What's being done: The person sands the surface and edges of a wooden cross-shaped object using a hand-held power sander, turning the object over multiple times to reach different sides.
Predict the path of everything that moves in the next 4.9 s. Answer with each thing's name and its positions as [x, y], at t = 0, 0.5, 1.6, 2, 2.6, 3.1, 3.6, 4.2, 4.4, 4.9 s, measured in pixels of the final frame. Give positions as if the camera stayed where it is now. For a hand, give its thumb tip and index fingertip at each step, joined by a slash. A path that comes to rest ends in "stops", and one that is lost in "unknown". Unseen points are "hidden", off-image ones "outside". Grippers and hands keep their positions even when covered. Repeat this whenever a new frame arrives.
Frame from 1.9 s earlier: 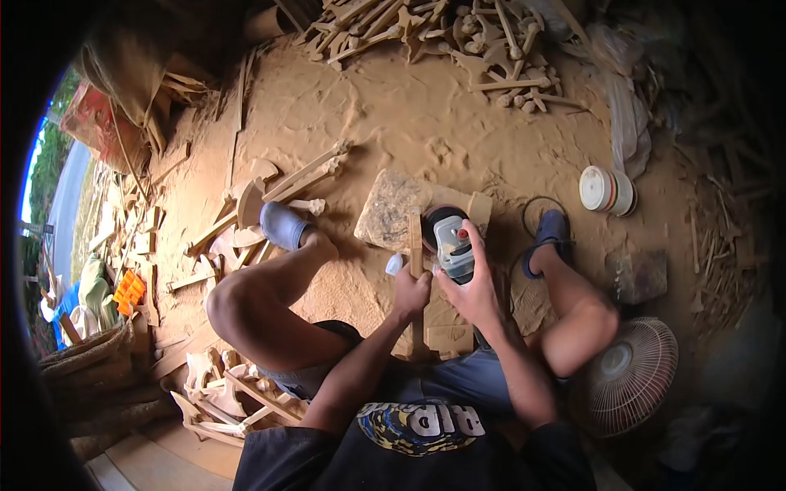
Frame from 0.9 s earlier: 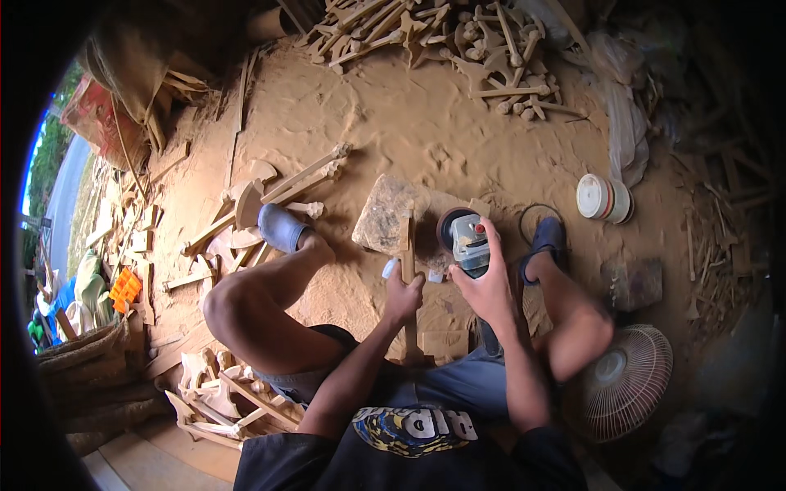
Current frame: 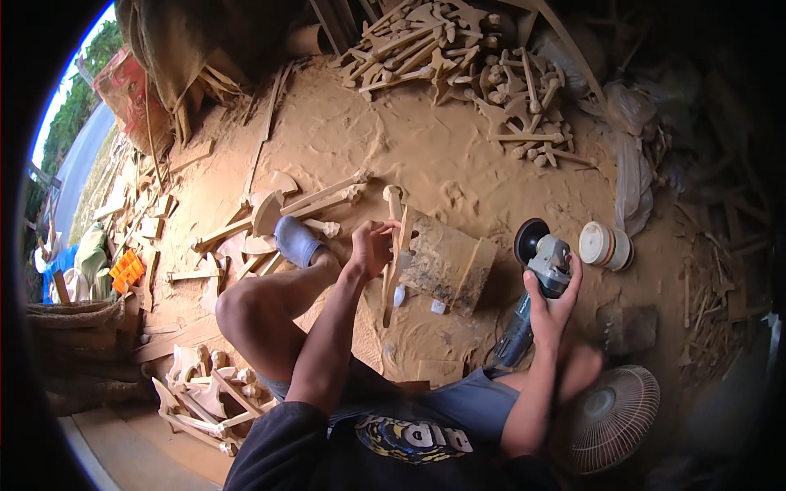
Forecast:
wooden toy axe: [395, 260] [382, 202] [372, 205] [374, 200] [374, 210] [378, 204] [378, 210] [422, 211] [428, 194] [405, 196]
angle grinder with sanding disc: [547, 276] [513, 280] [443, 283] [436, 271] [448, 287] [439, 273] [458, 297] [543, 277] [529, 272] [465, 261]
left hand: [382, 215]/[400, 220] [373, 184]/[387, 191] [373, 182]/[377, 191] [377, 182]/[380, 193] [368, 182]/[371, 193] [378, 183]/[379, 195] [371, 181]/[372, 192] [419, 231]/[413, 218] [410, 196]/[418, 188] [393, 199]/[395, 189]
right hand: [533, 274]/[573, 252] [492, 286]/[531, 248] [431, 300]/[452, 251] [426, 288]/[445, 236] [436, 305]/[457, 254] [430, 288]/[449, 236] [447, 315]/[468, 266] [523, 276]/[565, 248] [519, 268]/[550, 245] [457, 256]/[482, 224]

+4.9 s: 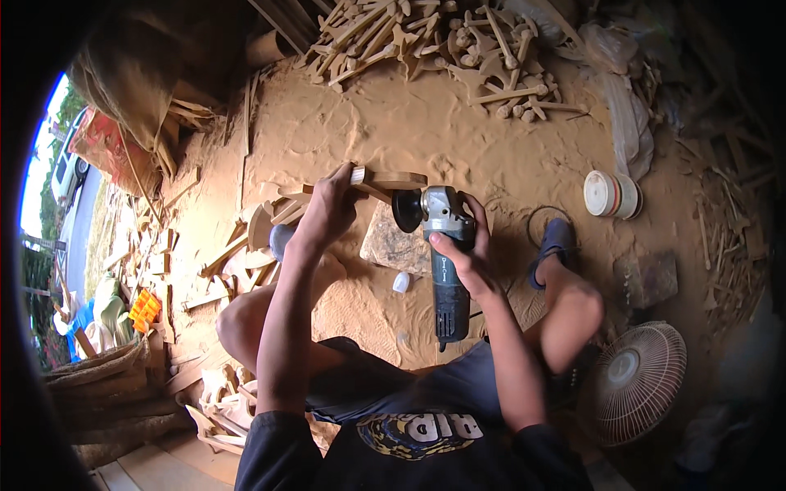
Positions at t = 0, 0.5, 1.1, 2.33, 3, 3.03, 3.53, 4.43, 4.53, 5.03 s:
wooden toy axe: [371, 184] [374, 188] [363, 188] [394, 175] [354, 205] [351, 203] [358, 197] [368, 198] stops
angle grinder with sanding disc: [446, 239] [448, 234] [447, 238] [486, 243] [516, 248] [514, 247] [469, 253] [455, 254] stops
left hand: [359, 189]/[359, 180] [359, 189]/[363, 179] [348, 190]/[348, 181] [395, 186]/[377, 133] [323, 193]/[298, 208] [320, 190]/[295, 204] [339, 172]/[306, 165] [354, 175]/[308, 161] stops
right hand: [434, 237]/[458, 196] [431, 230]/[456, 192] [432, 230]/[459, 197] [470, 235]/[502, 213] [503, 240]/[538, 220] [500, 240]/[535, 219] [454, 257]/[482, 223] [440, 258]/[468, 225] stops

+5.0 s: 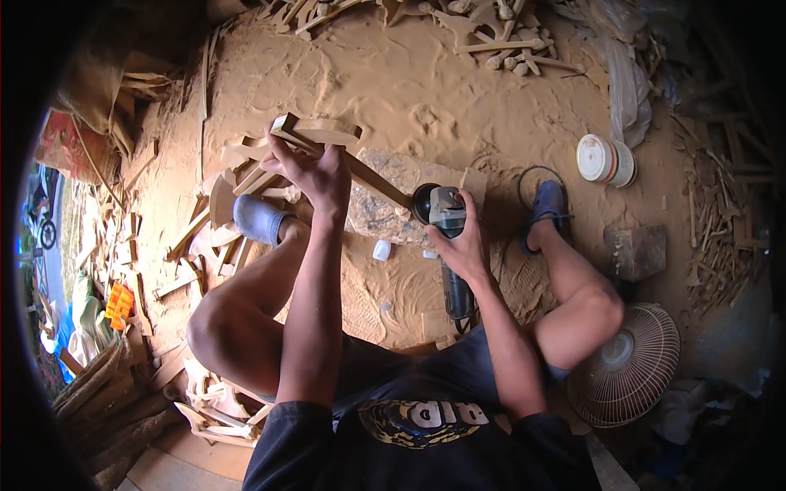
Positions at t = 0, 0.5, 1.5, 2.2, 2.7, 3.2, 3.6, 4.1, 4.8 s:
wooden toy axe: [348, 162] [353, 168] [319, 194] [311, 195] [311, 148] [309, 179] [319, 181] [322, 178] [328, 173]
angle grinder with sanding disc: [448, 223] [467, 223] [443, 233] [456, 233] [481, 224] [478, 226] [448, 232] [428, 234] [434, 232]
left hand: [332, 135]/[273, 120] [341, 137]/[284, 132] [276, 172]/[283, 172] [277, 171]/[285, 173] [304, 124]/[297, 111] [285, 147]/[273, 152] [299, 153]/[295, 153] [308, 148]/[296, 151] [330, 145]/[304, 142]
right hand: [431, 229]/[465, 189] [447, 228]/[481, 192] [427, 240]/[454, 198] [438, 239]/[468, 200] [460, 225]/[496, 188] [458, 231]/[493, 194] [431, 241]/[458, 196] [415, 247]/[437, 198] [422, 246]/[442, 198]

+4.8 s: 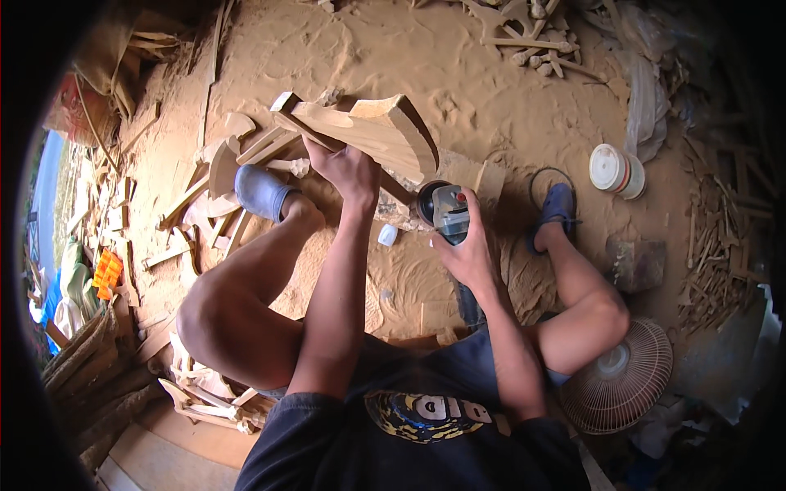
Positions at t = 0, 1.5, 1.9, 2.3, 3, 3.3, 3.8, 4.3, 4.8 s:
wooden toy axe: [349, 150] [337, 165] [332, 164] [328, 169] [314, 175] [301, 181] [309, 161] [318, 163] [318, 162]
angle grinder with sanding disc: [452, 223] [461, 227] [451, 225] [457, 223] [446, 221] [444, 223] [518, 217] [521, 224] [463, 255]
left hand: [354, 119]/[325, 113] [304, 130]/[297, 131] [310, 134]/[314, 137] [301, 139]/[301, 142] [284, 147]/[278, 151] [281, 164]/[272, 165] [331, 149]/[333, 150] [335, 151]/[323, 167] [339, 157]/[332, 162]
right hand: [437, 237]/[463, 190] [441, 235]/[473, 194] [434, 235]/[466, 191] [438, 233]/[468, 193] [426, 234]/[458, 189] [432, 233]/[463, 191] [495, 215]/[540, 185] [499, 223]/[548, 188] [439, 274]/[484, 205]

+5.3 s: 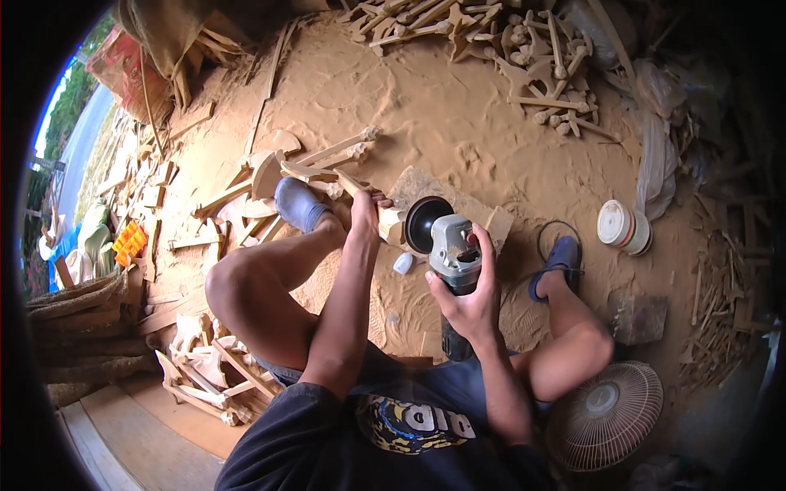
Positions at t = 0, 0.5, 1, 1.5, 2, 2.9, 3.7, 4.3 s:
wooden toy axe: [354, 188] [344, 165] [335, 167] [332, 157] [313, 149] [343, 202] [346, 199] [367, 204]
angle grinder with sanding disc: [457, 264] [482, 261] [454, 277] [457, 270] [483, 264] [462, 262] [464, 257] [511, 257]
left hand: [373, 188]/[369, 191] [364, 165]/[362, 176] [364, 168]/[360, 181] [367, 167]/[364, 180] [348, 159]/[349, 168] [341, 178]/[347, 187] [343, 178]/[347, 185] [380, 175]/[372, 182]
right hand: [433, 278]/[474, 225] [462, 273]/[511, 229] [433, 295]/[472, 240] [434, 287]/[474, 235] [460, 275]/[504, 234] [445, 266]/[479, 235] [446, 263]/[479, 231] [493, 254]/[535, 233]

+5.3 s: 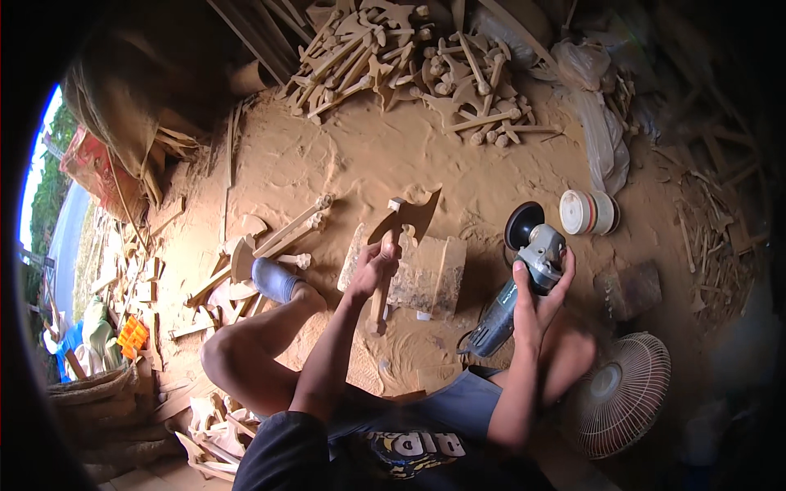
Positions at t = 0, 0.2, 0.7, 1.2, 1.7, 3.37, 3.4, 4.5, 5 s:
wooden toy axe: [389, 245] [373, 244] [399, 273] [404, 282] [417, 276] [406, 285] [397, 286] [402, 284] [407, 273]
angle grinder with sanding disc: [534, 270] [535, 271] [547, 275] [479, 280] [371, 297] [457, 265] [439, 266] [451, 269] [487, 248]
left hand: [391, 245]/[397, 255] [361, 225]/[377, 243] [420, 270]/[438, 248] [321, 295]/[323, 303] [334, 298]/[351, 304] [336, 296]/[345, 309] [334, 296]/[343, 310] [329, 297]/[336, 309] [357, 318]/[361, 293]
right hand: [519, 264]/[567, 247] [522, 265]/[566, 248] [528, 269]/[577, 251] [450, 287]/[481, 246] [366, 313]/[370, 266] [448, 274]/[470, 237] [440, 278]/[459, 240] [444, 280]/[465, 243] [477, 246]/[515, 221]

